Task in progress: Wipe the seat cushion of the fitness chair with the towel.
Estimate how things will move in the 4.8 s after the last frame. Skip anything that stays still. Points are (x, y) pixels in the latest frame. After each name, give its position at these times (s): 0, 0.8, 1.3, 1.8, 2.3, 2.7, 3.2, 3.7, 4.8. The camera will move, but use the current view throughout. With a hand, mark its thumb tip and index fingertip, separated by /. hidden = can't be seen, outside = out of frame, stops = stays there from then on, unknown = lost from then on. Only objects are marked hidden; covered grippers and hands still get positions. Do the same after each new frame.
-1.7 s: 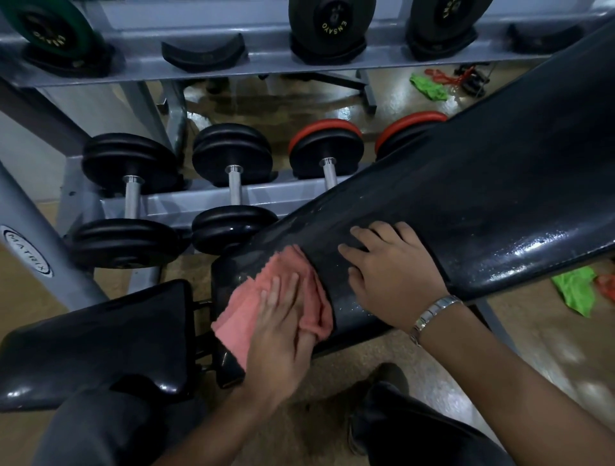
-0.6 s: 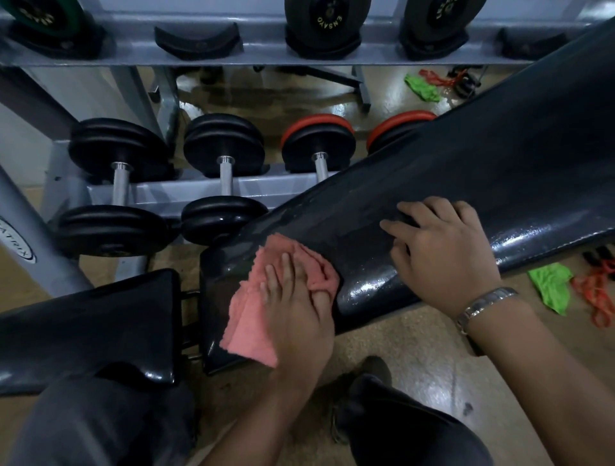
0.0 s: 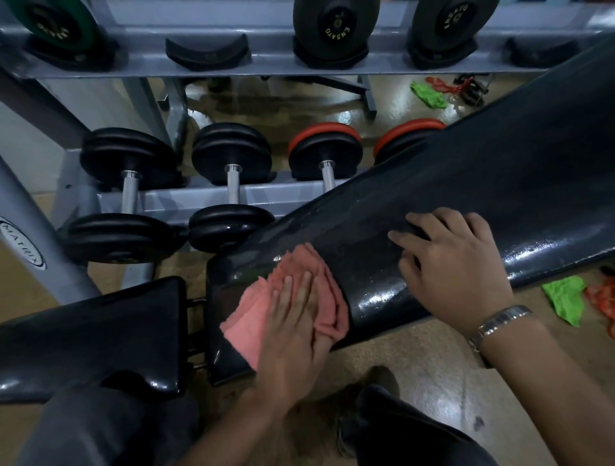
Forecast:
pink towel: (284, 304) (270, 256) (276, 235) (289, 222) (296, 226) (289, 238) (283, 239) (293, 239) (321, 269)
left hand: (327, 324)/(313, 279) (293, 259)/(296, 221) (300, 216)/(307, 199) (316, 197)/(325, 198) (322, 224)/(335, 198) (310, 247)/(319, 214) (305, 245)/(310, 211) (323, 237)/(319, 203) (352, 301)/(363, 258)
right hand: (409, 253)/(401, 238) (409, 253)/(400, 238) (408, 249)/(401, 236) (404, 250)/(397, 235) (406, 254)/(399, 239) (407, 253)/(398, 239) (409, 253)/(400, 238) (407, 256)/(399, 240) (458, 242)/(435, 218)

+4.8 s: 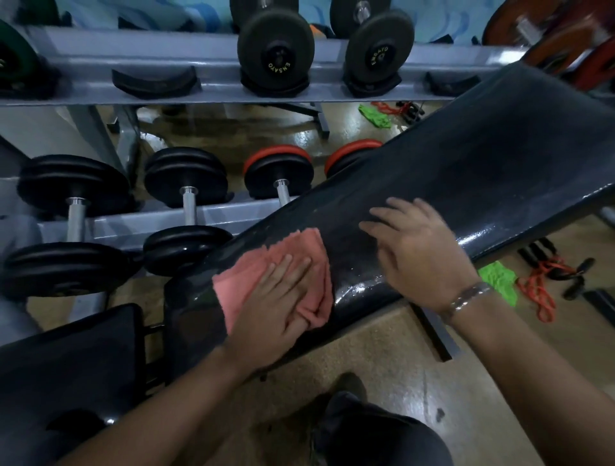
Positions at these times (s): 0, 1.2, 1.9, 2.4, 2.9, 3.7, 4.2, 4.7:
pink towel: (275, 281) (284, 266) (294, 219) (296, 212) (303, 205) (297, 228) (322, 260) (323, 281)
left hand: (305, 308)/(313, 266) (316, 262)/(310, 222) (308, 237)/(320, 196) (314, 200)/(329, 197) (327, 194)/(337, 179) (328, 235)/(323, 193) (357, 278)/(356, 234) (368, 297)/(355, 257)
right hand: (387, 245)/(369, 226) (423, 213)/(412, 200) (421, 211)/(409, 200) (421, 212)/(409, 201) (420, 214)/(408, 203) (421, 214)/(409, 201) (432, 200)/(417, 184) (482, 196)/(472, 181)

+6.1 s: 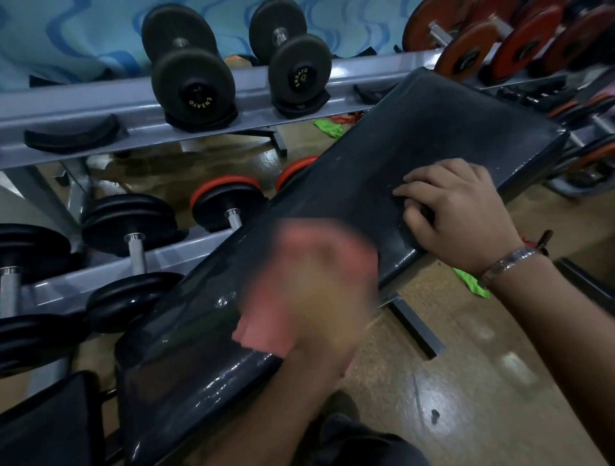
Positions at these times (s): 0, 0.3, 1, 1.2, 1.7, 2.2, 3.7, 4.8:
pink towel: (306, 290) (298, 285) (315, 283) (319, 274) (274, 242) (281, 206) (299, 193) (324, 218)
left hand: (334, 281)/(314, 249) (337, 272)/(320, 239) (353, 268)/(334, 233) (360, 276)/(347, 242) (302, 231)/(297, 193) (307, 176)/(314, 181) (314, 193)/(326, 161) (366, 221)/(361, 188)
right hand: (410, 200)/(400, 192) (440, 189)/(434, 178) (440, 192)/(429, 181) (439, 193)/(429, 183) (436, 192)/(425, 181) (433, 191)/(423, 183) (438, 194)/(425, 182) (462, 166)/(450, 159)

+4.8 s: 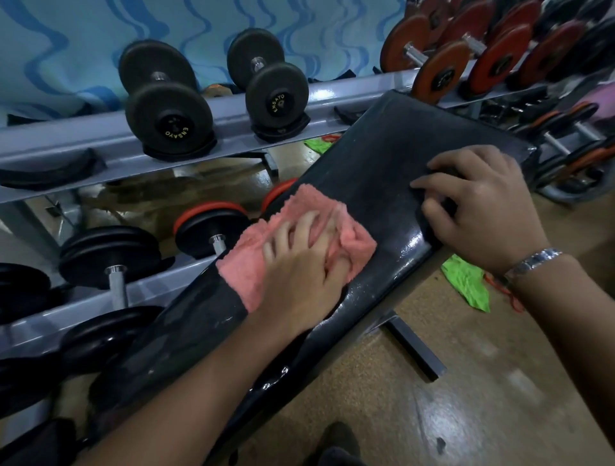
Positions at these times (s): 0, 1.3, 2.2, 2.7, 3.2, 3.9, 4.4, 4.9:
pink towel: (296, 250) (361, 266) (361, 241) (335, 231) (309, 200) (319, 177) (329, 173) (327, 181)
left hand: (338, 251)/(334, 215) (414, 240)/(391, 208) (409, 227)/(407, 185) (378, 215)/(376, 182) (342, 172)/(339, 146) (340, 136)/(344, 140) (355, 128)/(356, 129) (355, 157)/(358, 129)
right hand: (431, 191)/(419, 183) (465, 171)/(428, 168) (455, 161)/(431, 170) (451, 164)/(429, 170) stops

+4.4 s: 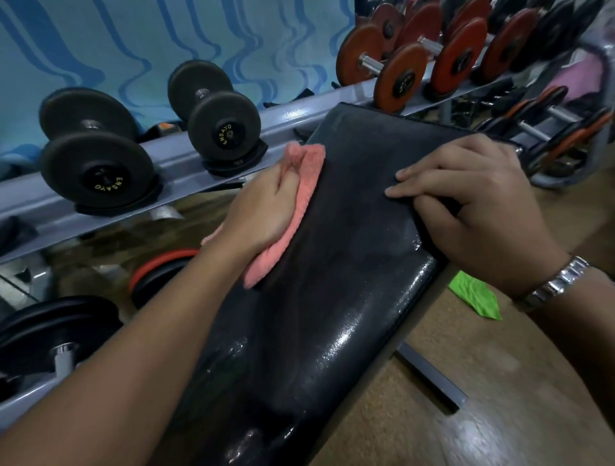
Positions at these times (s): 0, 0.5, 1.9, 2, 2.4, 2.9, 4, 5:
pink towel: (279, 211) (274, 220) (313, 225) (334, 238) (362, 246) (387, 225) (414, 191) hidden
left hand: (298, 156)/(305, 155) (302, 190)/(304, 155) (368, 180)/(348, 145) (395, 210)/(380, 161) (427, 234)/(413, 177) (448, 213)/(429, 158) (492, 145)/(474, 122) unknown
right hand: (417, 190)/(390, 195) (419, 189)/(390, 195) (468, 161)/(441, 143) (496, 143)/(465, 128) (514, 141)/(482, 135) (521, 139)/(485, 131) (520, 129)/(513, 116) unknown

